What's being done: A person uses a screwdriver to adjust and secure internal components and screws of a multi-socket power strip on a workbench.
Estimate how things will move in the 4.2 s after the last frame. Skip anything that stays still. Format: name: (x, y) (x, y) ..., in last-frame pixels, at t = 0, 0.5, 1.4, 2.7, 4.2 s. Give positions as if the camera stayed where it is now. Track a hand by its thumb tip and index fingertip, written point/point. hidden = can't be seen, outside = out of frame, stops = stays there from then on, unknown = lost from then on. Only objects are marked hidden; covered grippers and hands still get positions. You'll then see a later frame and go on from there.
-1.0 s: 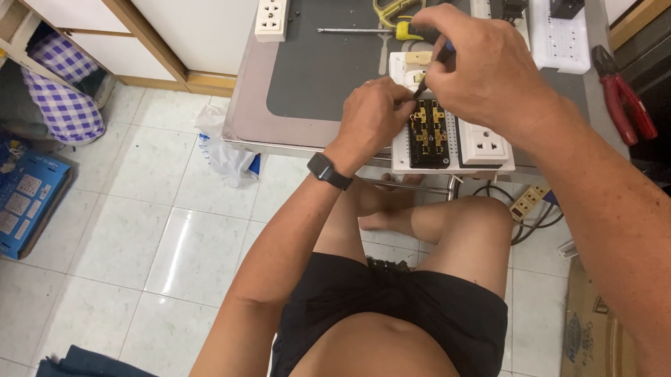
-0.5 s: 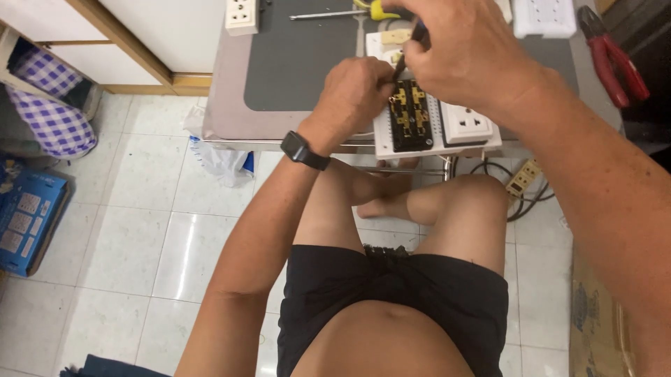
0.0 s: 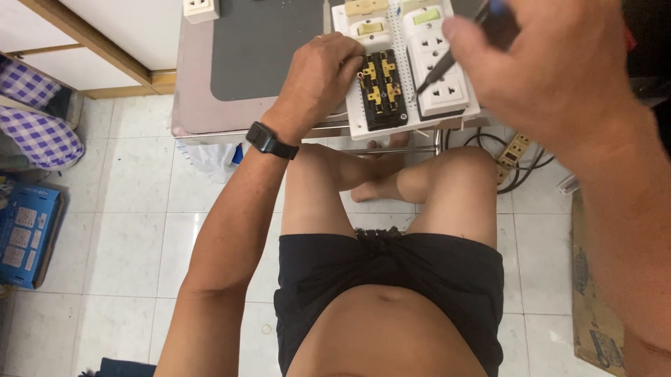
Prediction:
blue and black screwdriver: (467, 42) (456, 72) (437, 70) hidden hidden
white multi-socket power strip board: (404, 66) (403, 66) (401, 70) (398, 49) (391, 66)
left hand: (355, 57)/(354, 67) (355, 58)/(356, 62) (350, 58)/(346, 66) (335, 44)/(348, 36) (400, 135)/(364, 56)
right hand: (447, 33)/(501, 38) (440, 59)/(442, 26) (420, 57)/(418, 42) (400, 37)/(370, 33) (368, 24)/(348, 46)

